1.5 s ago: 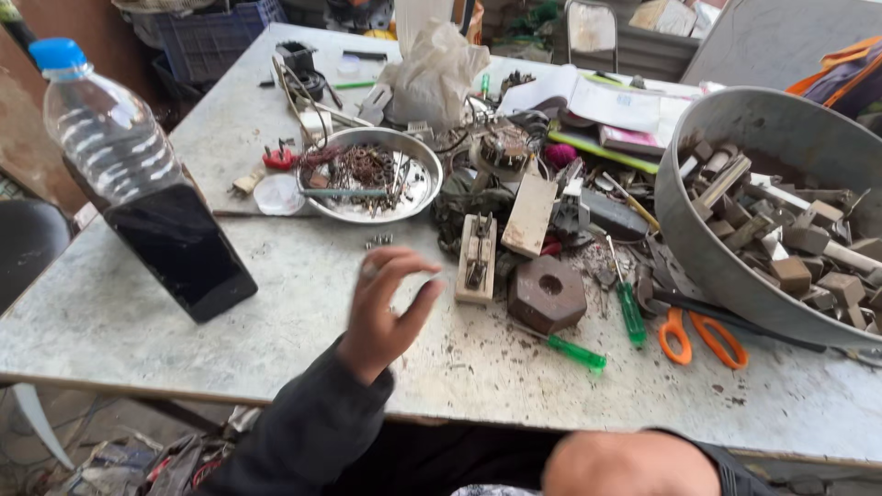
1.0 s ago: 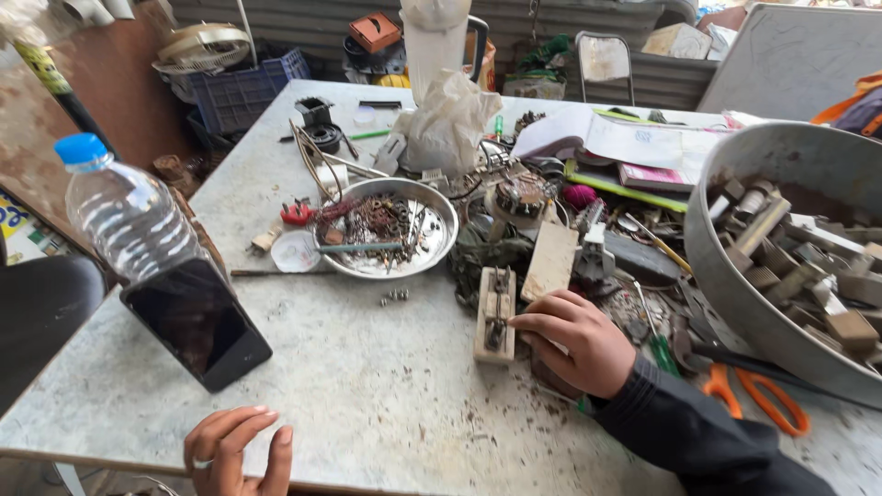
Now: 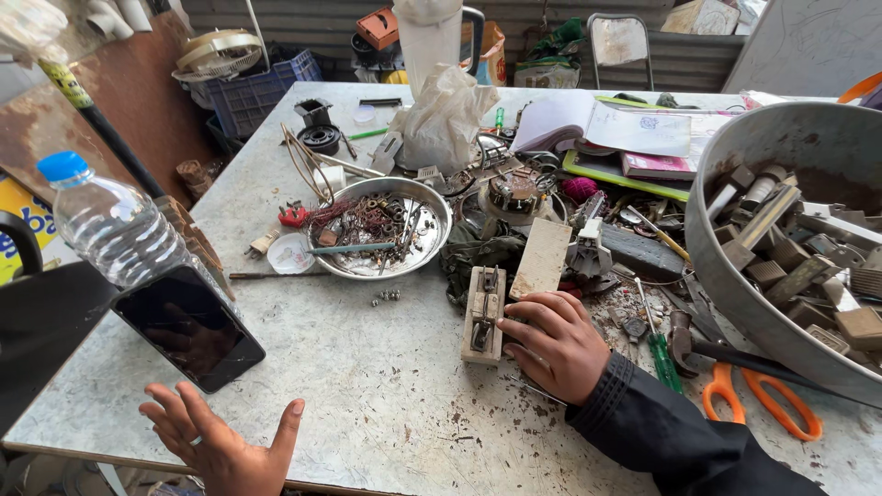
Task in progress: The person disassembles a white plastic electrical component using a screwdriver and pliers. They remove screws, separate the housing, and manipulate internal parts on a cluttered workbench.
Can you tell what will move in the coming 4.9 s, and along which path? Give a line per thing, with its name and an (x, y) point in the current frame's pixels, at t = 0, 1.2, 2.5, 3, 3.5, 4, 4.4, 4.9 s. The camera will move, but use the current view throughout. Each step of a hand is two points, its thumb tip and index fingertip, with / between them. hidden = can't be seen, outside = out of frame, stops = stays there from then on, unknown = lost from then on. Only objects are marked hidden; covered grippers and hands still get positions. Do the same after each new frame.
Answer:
left hand: (295, 407)/(179, 383) (302, 401)/(183, 382) (286, 399)/(259, 382) (364, 335)/(365, 309) (381, 310)/(377, 293) (378, 306)/(398, 284) (384, 311)/(391, 309) (373, 313)/(388, 306)

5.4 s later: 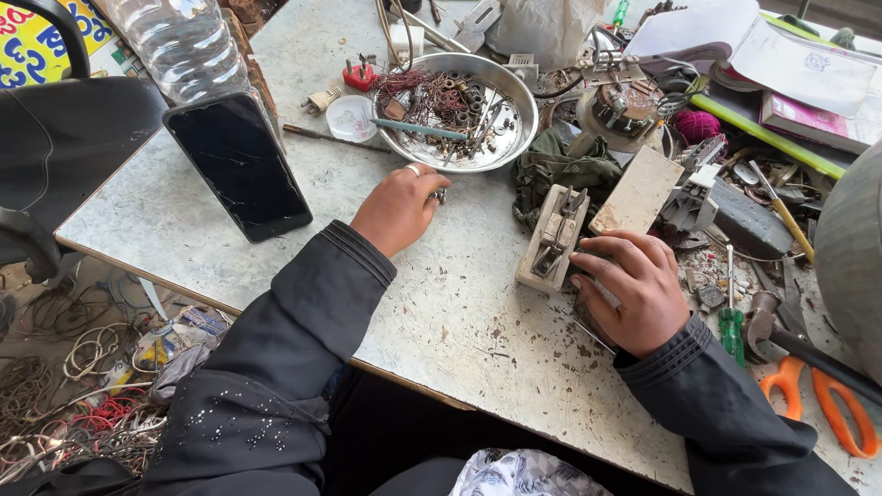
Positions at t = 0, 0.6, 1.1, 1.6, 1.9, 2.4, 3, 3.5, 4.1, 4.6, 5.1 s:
bunch of small metal screws: (440, 194) hidden hidden (393, 182) (404, 177) (401, 174) (402, 194) hidden hidden hidden hidden
left hand: (435, 201)/(446, 184) (436, 200)/(445, 195) (410, 188)/(417, 186) (395, 197)/(391, 159) (401, 184)/(402, 162) (399, 177)/(391, 158) (417, 198)/(412, 192) (417, 195)/(410, 179) (396, 177)/(381, 165) (392, 179)/(391, 175) (381, 173)/(379, 147)

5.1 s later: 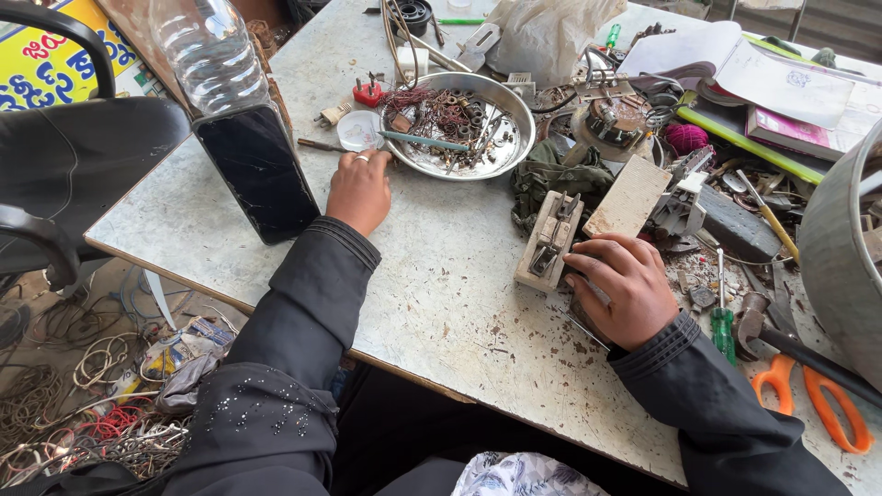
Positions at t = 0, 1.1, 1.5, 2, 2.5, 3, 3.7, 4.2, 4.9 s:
thin rusty metal file: (339, 149) (329, 151) (329, 151) (329, 151) (357, 156) (354, 151) (352, 135) stops
left hand: (387, 178)/(385, 155) (391, 165)/(386, 159) (384, 173)/(382, 168) (389, 173)/(383, 171) (368, 162)/(353, 142) (388, 164)/(364, 134) (399, 153)/(397, 121) (455, 174)/(446, 168) (445, 171)/(436, 162)
right hand: (574, 277)/(567, 256) (574, 278)/(567, 257) (573, 277)/(567, 256) (574, 278)/(568, 257) (575, 278)/(569, 256) (576, 278)/(569, 257) (577, 272)/(572, 250) (574, 273)/(568, 251) (664, 272)/(671, 236)

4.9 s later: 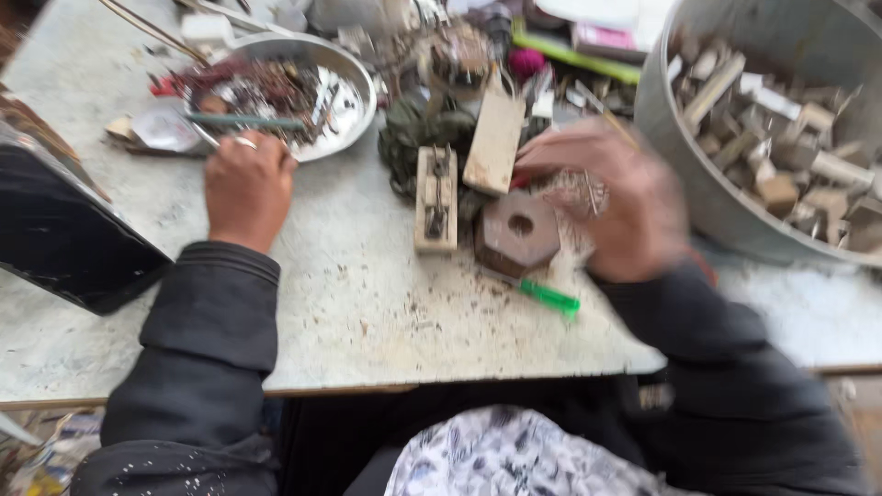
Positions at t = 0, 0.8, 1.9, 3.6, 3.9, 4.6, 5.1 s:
green-handled screwdriver: (540, 292) (540, 292) (540, 292) (540, 292) (541, 300) (584, 178) (580, 197)
ceramic fuse holder with metal contacts: (437, 200) (437, 200) (437, 200) (437, 200) (437, 200) (404, 168) (372, 160)
left hand: (293, 161)/(279, 154) (312, 180)/(268, 147) (504, 225)/(489, 153) unknown
right hand: (538, 205)/(533, 168) (664, 425)/(683, 372) (728, 182)/(754, 190) (679, 205)/(708, 166) (547, 318)/(549, 299) (568, 199)/(574, 187) (446, 188)/(497, 106)

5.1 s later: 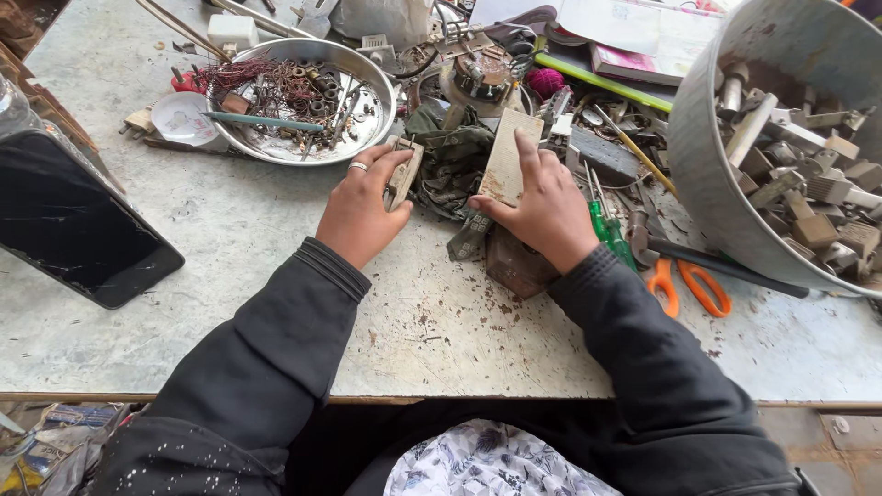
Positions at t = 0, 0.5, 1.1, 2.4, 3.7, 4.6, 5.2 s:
white plastic gearbox housing: (560, 139) (560, 139) (560, 139) (576, 147) (529, 179) (504, 189) (509, 209)
flat-backed beige ceramic block: (510, 157) (548, 142) (550, 150) (534, 168) stops
dark green patterned cloth: (452, 165) (459, 165) (465, 153) (452, 141) stops
left hand: (409, 204)/(406, 150) (476, 227)/(501, 201) (443, 222)/(445, 212) (530, 242)/(516, 188) (523, 212)/(513, 163) (488, 217)/(504, 173) (478, 206)/(486, 197)
right hand: (473, 205)/(528, 128) (547, 172)/(588, 119) (549, 196)/(570, 137) (596, 159)/(600, 153) (560, 180)/(546, 164) (540, 215)/(534, 168) (555, 201)/(537, 188)

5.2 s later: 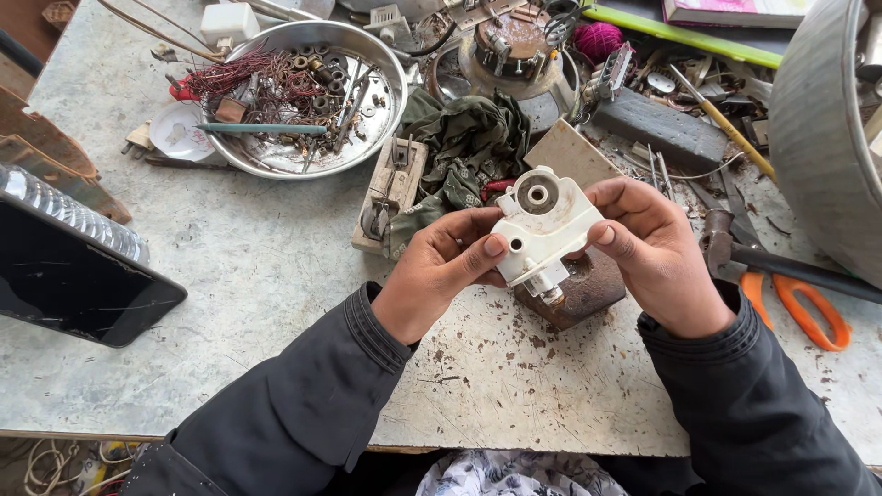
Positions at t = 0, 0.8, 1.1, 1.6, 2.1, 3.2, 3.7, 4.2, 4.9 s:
white plastic gearbox housing: (543, 230) (536, 230) (537, 251) (527, 253) (524, 220) (468, 229) (445, 235) (407, 212) (434, 204)
green-handled screwdriver: (655, 175) (655, 175) (655, 175) (655, 175) (655, 175) (678, 207) (687, 194) (579, 272) (554, 287)
left hand: (493, 242)/(512, 217) (490, 241)/(502, 212) (481, 225)/(516, 231) (475, 229)/(514, 223) (475, 217)/(493, 195) (459, 216)/(493, 183) (457, 229)/(494, 177) (419, 200)/(449, 146) (456, 199)/(460, 148)
right hand: (601, 229)/(579, 204) (586, 233)/(572, 209) (587, 216)/(576, 244) (589, 218)/(576, 240) (583, 218)/(562, 210) (664, 226)/(695, 210) (679, 203)/(706, 191) (597, 287)/(571, 267) (558, 304)/(546, 282)

